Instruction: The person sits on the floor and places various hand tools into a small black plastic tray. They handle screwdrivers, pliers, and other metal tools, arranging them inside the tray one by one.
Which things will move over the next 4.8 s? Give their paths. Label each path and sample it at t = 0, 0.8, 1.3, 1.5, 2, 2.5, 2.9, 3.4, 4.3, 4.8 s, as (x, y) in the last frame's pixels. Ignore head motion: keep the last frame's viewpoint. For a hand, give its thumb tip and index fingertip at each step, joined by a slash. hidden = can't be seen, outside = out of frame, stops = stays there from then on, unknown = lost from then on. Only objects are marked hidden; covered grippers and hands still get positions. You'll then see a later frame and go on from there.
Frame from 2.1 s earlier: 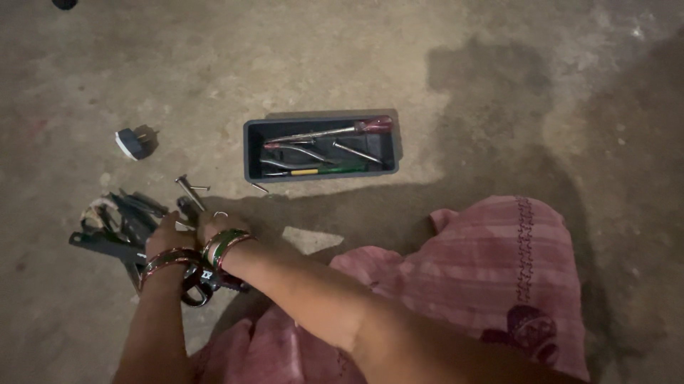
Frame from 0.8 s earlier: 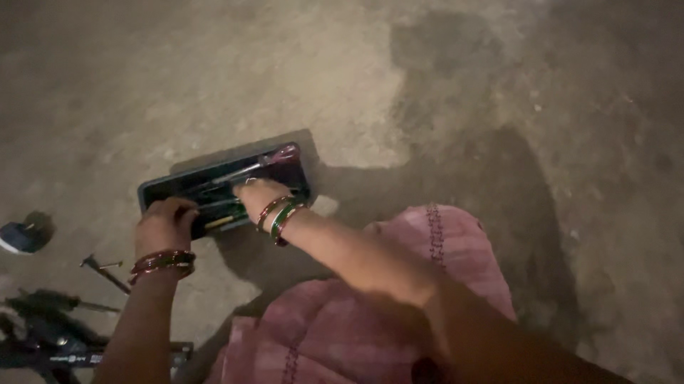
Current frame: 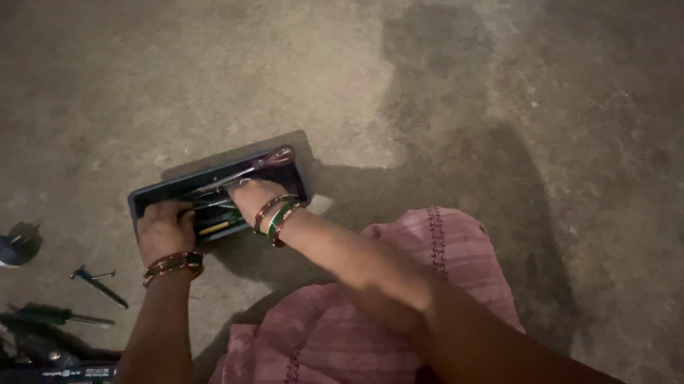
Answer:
dark-handled flat screwdriver: (59, 316) (59, 316) (59, 316) (59, 316) (59, 316) (59, 316) (61, 350) (59, 343) (97, 288) (201, 208)
metal pliers: (217, 210) (217, 200) (221, 200) (218, 201) (203, 218) stops
left hand: (190, 214)/(184, 206) (190, 213)/(177, 201) (192, 212)/(184, 207) (192, 213)/(186, 209) (198, 256)/(183, 230) (53, 361)/(45, 342) (61, 362)/(56, 339) (70, 353)/(64, 340) (108, 294)/(97, 270) (186, 230)/(185, 213)
right hand: (245, 198)/(240, 198) (247, 199)/(248, 194) (250, 207)/(256, 199) (230, 218)/(248, 209) (220, 252)/(219, 229) (154, 333)/(144, 326) (113, 356)/(101, 355) (92, 360)/(97, 354) (161, 258)/(157, 240) (217, 208)/(214, 198)

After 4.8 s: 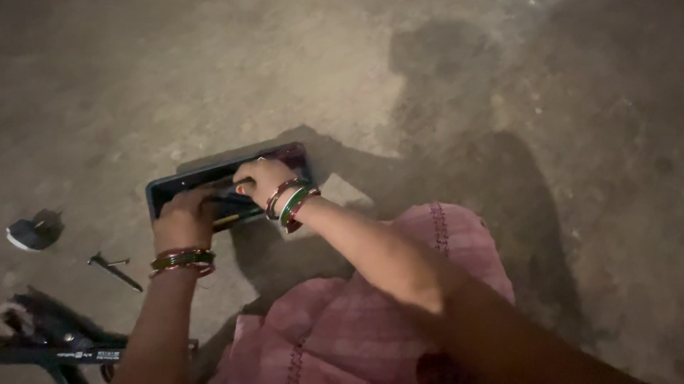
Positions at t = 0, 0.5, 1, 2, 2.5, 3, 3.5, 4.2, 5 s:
dark-handled flat screwdriver: (222, 189) (222, 183) (221, 196) (223, 193) (226, 189) (221, 188) (191, 178) (207, 188) (211, 187)
green and yellow tester screwdriver: (236, 217) (236, 217) (236, 217) (236, 217) (240, 214) (232, 206) (224, 206) (236, 181) (237, 181)
left hand: (211, 204)/(211, 189) (192, 199)/(192, 195) (192, 202)/(193, 196) (210, 218)/(208, 215) (227, 220)/(216, 215) (195, 193)/(182, 184) (164, 207)/(165, 202) (174, 209)/(176, 201) (177, 208)/(179, 201)
right hand: (239, 187)/(237, 179) (252, 178)/(248, 167) (261, 166)/(258, 159) (266, 194)/(257, 181) (267, 196)/(258, 180) (252, 186)/(240, 175) (241, 185)/(238, 185) (260, 185)/(257, 181) (245, 209)/(252, 202)

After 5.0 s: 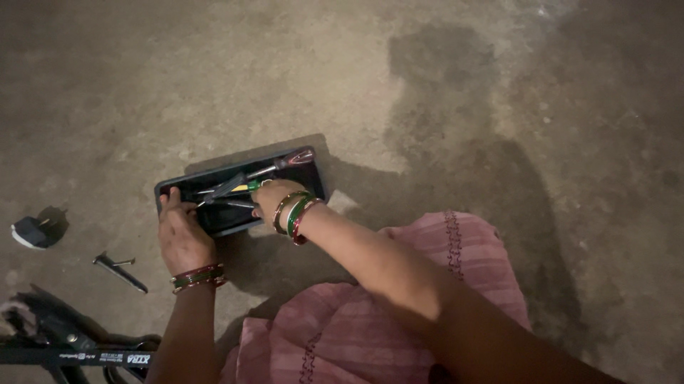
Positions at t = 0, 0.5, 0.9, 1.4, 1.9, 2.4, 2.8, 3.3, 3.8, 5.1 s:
dark-handled flat screwdriver: (219, 191) (227, 201) (238, 189) (237, 182) (238, 181) (239, 184) (241, 189) (239, 194) (238, 191) hidden
left hand: (186, 212)/(188, 205) (194, 210)/(194, 205) (216, 211)/(209, 209) (227, 211)/(209, 193) (228, 213)/(212, 200) (230, 214)/(215, 196) (226, 217)/(222, 214) (215, 209)/(202, 195) (203, 200)/(200, 198) (218, 212)/(201, 183)
right hand: (254, 214)/(260, 207) (247, 201)/(240, 188) (270, 185)/(263, 177) (266, 189)/(267, 183) (268, 188)/(268, 180) (268, 189)/(267, 181) (266, 199)/(266, 187) (263, 198)/(261, 185) (261, 192)/(260, 176) (260, 172)/(259, 164)

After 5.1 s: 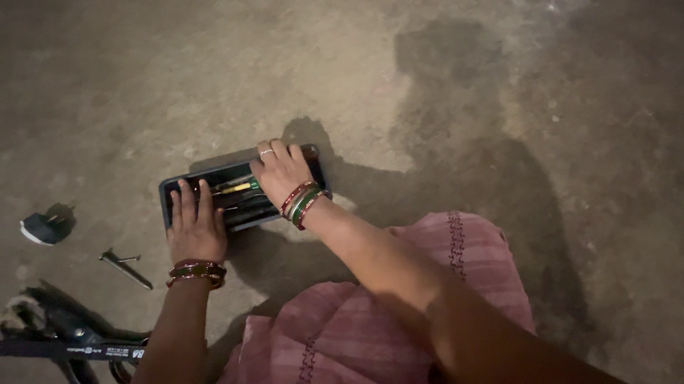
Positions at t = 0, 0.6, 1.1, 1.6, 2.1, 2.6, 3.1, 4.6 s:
long shiny nail: hidden (302, 190) hidden hidden hidden (291, 177) hidden (289, 189)
left hand: (219, 211)/(202, 182) (223, 212)/(198, 186) (221, 216)/(199, 194) (219, 216)/(201, 192) stops
right hand: (261, 172)/(260, 164) (267, 214)/(245, 199) (253, 193)/(251, 187) (285, 185)/(284, 182) (280, 178)/(284, 174) (287, 160)/(287, 158) (279, 175)/(282, 179) (238, 218)/(242, 215)

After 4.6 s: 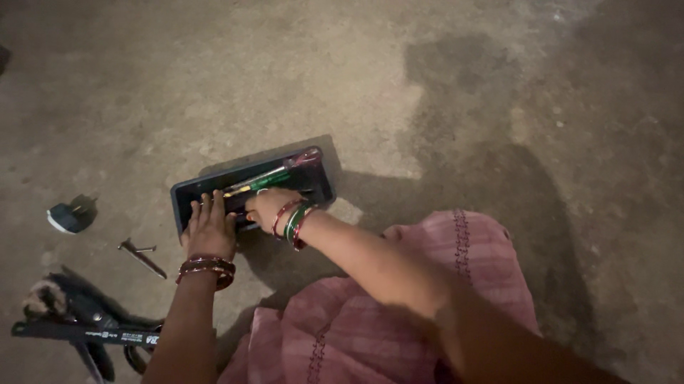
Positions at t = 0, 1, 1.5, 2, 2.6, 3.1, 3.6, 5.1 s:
dark-handled flat screwdriver: hidden hidden hidden hidden hidden hidden (237, 189) (215, 195)
metal pliers: (244, 208) (255, 204) (252, 199) (247, 204) (234, 212) (236, 212) (237, 212) (220, 213)
left hand: (233, 215)/(216, 191) (232, 211)/(215, 190) (213, 201)/(194, 185) (219, 203)/(202, 186) (235, 219)/(234, 206) (233, 222)/(231, 207) (226, 210)/(220, 198) (184, 205)/(189, 201)
right hand: (248, 215)/(251, 212) (262, 216)/(284, 195) (279, 199)/(285, 173) (277, 206)/(271, 197) (249, 206)/(251, 206) (226, 214)/(250, 213) (256, 209)/(255, 202) (251, 198)/(241, 194)

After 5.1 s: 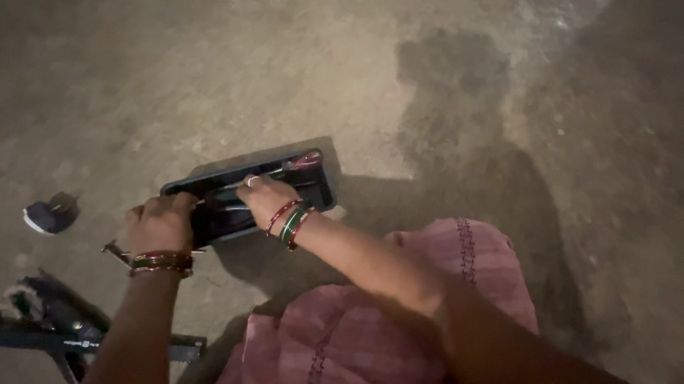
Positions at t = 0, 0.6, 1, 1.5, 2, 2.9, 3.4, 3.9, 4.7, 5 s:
long dark nail: (121, 258) (121, 258) (121, 258) (121, 258) (127, 257) (235, 195) (249, 191) (261, 188) (254, 188) (253, 190)
left hand: (186, 205)/(191, 201) (201, 202)/(202, 198) (206, 207)/(210, 197) (85, 290)/(78, 273) (109, 286)/(106, 273) (224, 215)/(224, 203) (270, 190)/(273, 183) (252, 194)/(255, 185) (245, 191)/(245, 176) (248, 193)/(246, 180)
right hand: (255, 200)/(245, 196) (255, 206)/(249, 202) (249, 214)/(249, 209) (152, 293)/(147, 287) (139, 290)/(146, 267) (252, 195)/(250, 190) (292, 185)/(286, 177) (282, 191)/(280, 193) (275, 196)/(266, 187) (272, 194)/(263, 187)

